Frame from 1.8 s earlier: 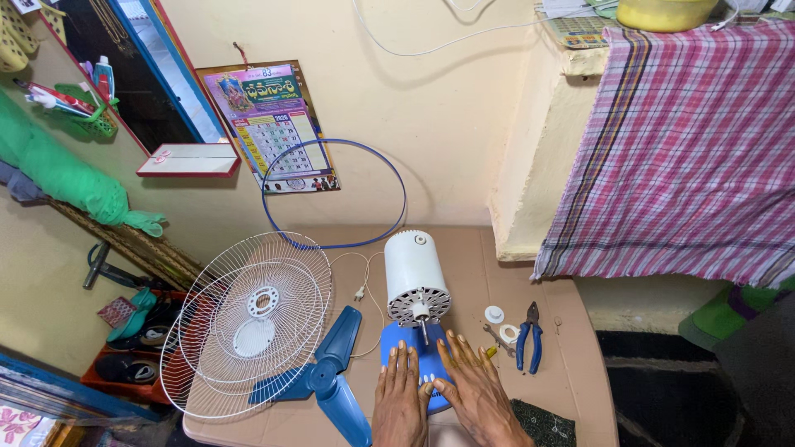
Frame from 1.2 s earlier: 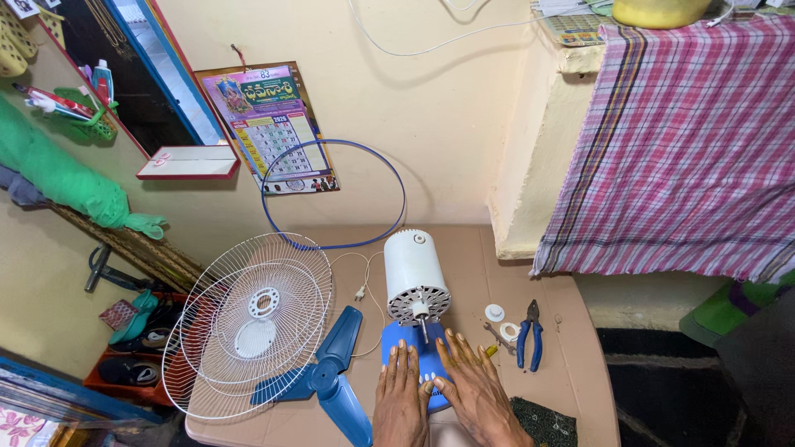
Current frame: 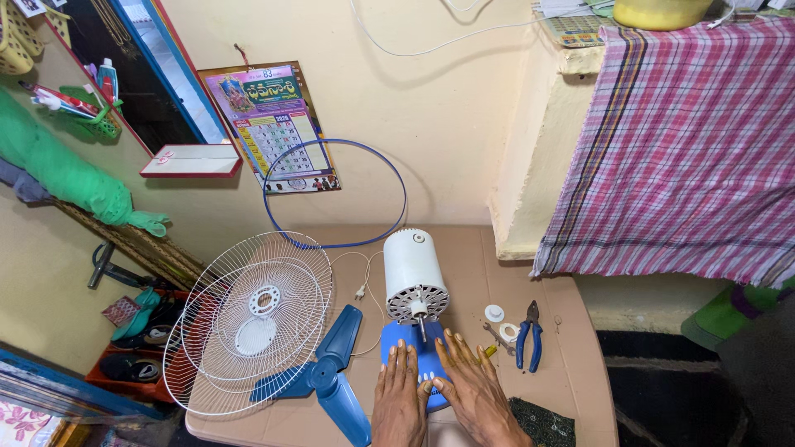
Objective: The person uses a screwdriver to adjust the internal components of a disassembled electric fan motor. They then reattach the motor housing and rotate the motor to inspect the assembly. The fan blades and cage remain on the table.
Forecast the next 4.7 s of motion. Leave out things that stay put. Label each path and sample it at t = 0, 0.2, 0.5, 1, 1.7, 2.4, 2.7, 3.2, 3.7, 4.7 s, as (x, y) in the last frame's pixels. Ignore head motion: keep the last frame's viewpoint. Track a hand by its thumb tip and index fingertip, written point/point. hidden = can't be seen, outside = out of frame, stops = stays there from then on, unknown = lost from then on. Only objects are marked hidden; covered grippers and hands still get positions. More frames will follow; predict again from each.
yellow-handled screwdriver: (489, 351) (489, 351) (489, 351) (489, 351) (489, 362) (489, 377) (490, 389) (501, 327) (442, 323) (411, 245)
blue fan body with white motor: (415, 315) (415, 315) (415, 315) (415, 315) (415, 315) (415, 315) (415, 315) (415, 315) (418, 318) (406, 287)
left hand: (427, 381)/(406, 348) (428, 382)/(408, 349) (421, 376)/(414, 353) (417, 379)/(411, 374) (385, 407)/(385, 403) (440, 398)/(428, 382) (444, 387)/(447, 389) (364, 335)/(379, 343) (406, 310)/(428, 271) (414, 207)/(426, 213)
right hand: (436, 380)/(441, 341) (437, 380)/(442, 340) (456, 371)/(455, 336) (485, 361)/(478, 348) (479, 361)/(463, 345) (481, 386)/(466, 381) (475, 403)/(465, 391) (478, 337)/(473, 323) (443, 335)/(448, 317) (424, 263)/(427, 246)

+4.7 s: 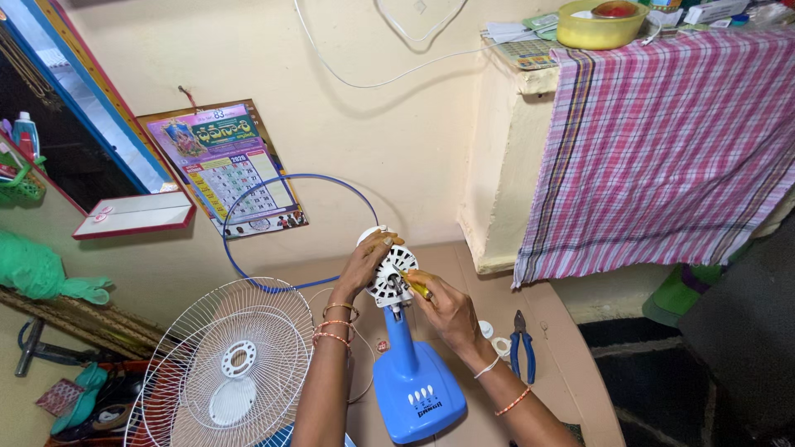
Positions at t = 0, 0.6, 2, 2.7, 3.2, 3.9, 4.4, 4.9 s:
yellow-handled screwdriver: (416, 284) (410, 276) (406, 275) (403, 275) (406, 276) (382, 381) (392, 423) (448, 296)
left hand: (394, 236)/(405, 240) (393, 234)/(405, 239) (395, 240)/(407, 243) (397, 241)/(410, 244) (399, 241)/(412, 244) (402, 254)/(414, 256) (400, 249)/(407, 252) (393, 243)/(403, 247)
right hand: (414, 293)/(414, 275) (411, 285)/(407, 268) (421, 287)/(412, 275) (422, 291)/(410, 280) (421, 291)/(411, 281) (372, 324)/(346, 346) (359, 392)/(362, 389) (454, 297)/(454, 282)

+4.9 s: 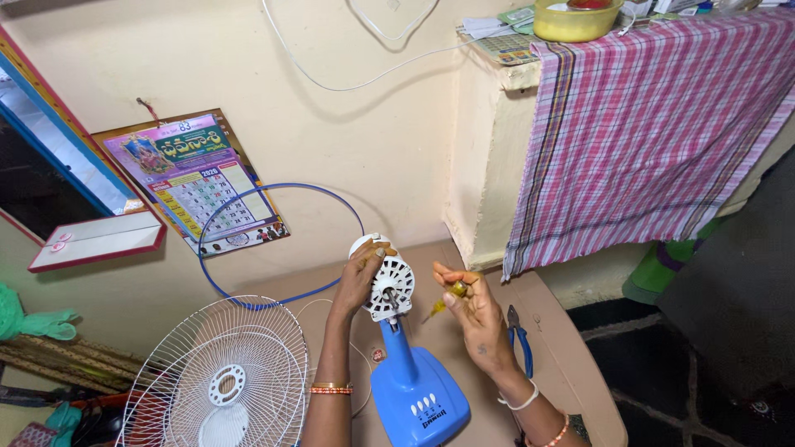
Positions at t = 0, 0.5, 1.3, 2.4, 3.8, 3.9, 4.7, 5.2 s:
yellow-handled screwdriver: (445, 299) (403, 283) (392, 272) stops
left hand: (383, 249)/(393, 252) (379, 241)/(388, 246) (379, 236)/(390, 244) stops
right hand: (451, 300)/(449, 284) (410, 296)/(411, 274) (407, 286)/(395, 271) (402, 277)/(410, 274) (401, 280)/(408, 273) (404, 278)/(404, 267) (406, 276)/(402, 268) (389, 274)/(405, 276)

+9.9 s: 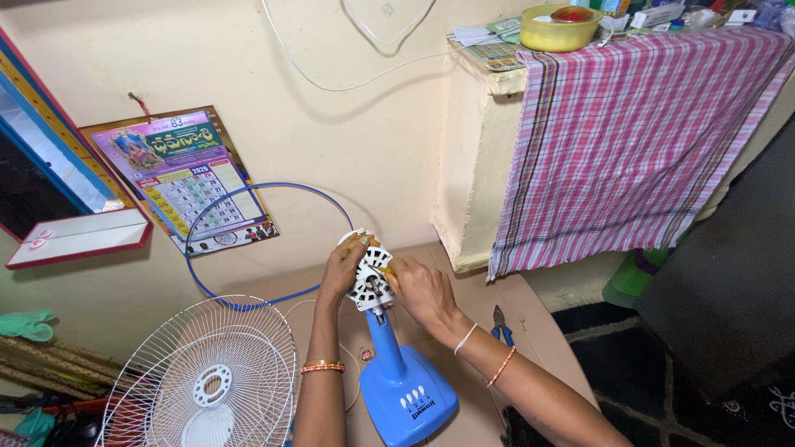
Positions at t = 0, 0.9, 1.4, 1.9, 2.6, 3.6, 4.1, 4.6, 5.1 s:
yellow-handled screwdriver: (385, 272) (386, 269) (381, 266) (381, 267) (382, 272) (384, 265) (391, 271) (398, 276) (404, 281)
right hand: (388, 277)/(396, 270) (391, 270)/(401, 278) (396, 274)/(392, 269) (393, 279)/(390, 273) (386, 273)/(400, 271) (393, 278)/(391, 273) (389, 287)/(390, 282) (382, 266)/(391, 272) (416, 287)/(409, 280)

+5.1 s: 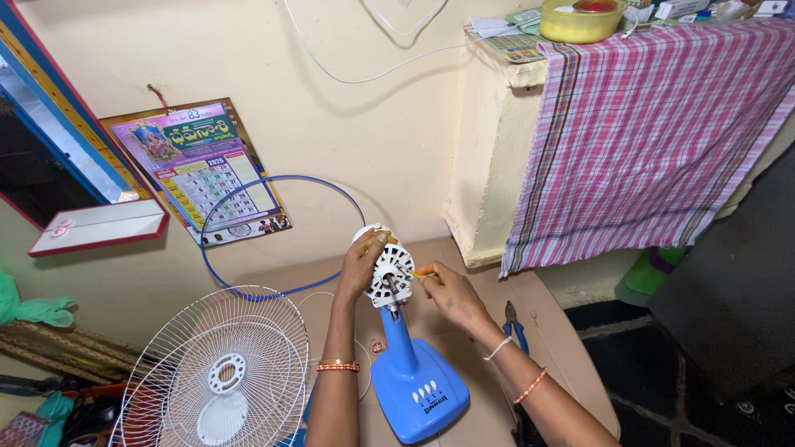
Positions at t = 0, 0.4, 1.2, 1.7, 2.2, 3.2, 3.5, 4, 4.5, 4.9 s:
yellow-handled screwdriver: (416, 276) (436, 300) (397, 265) (395, 263) (404, 266) (402, 264) (406, 263) (404, 266) (403, 265) (412, 273)
left hand: (387, 233)/(395, 239) (386, 237)/(389, 235) (369, 231)/(377, 232) (372, 231)/(378, 232) (373, 231)/(380, 231) (376, 233)/(383, 234) (382, 231)/(388, 231) (376, 230)/(383, 230) (380, 231)/(385, 232) (369, 229)/(376, 229)
right hand: (429, 281)/(421, 275) (438, 306)/(437, 292) (412, 276)/(399, 261) (408, 273)/(406, 267) (403, 268)/(411, 264) (412, 274)/(411, 271) (407, 266)/(420, 270) (410, 273)/(409, 266) stops

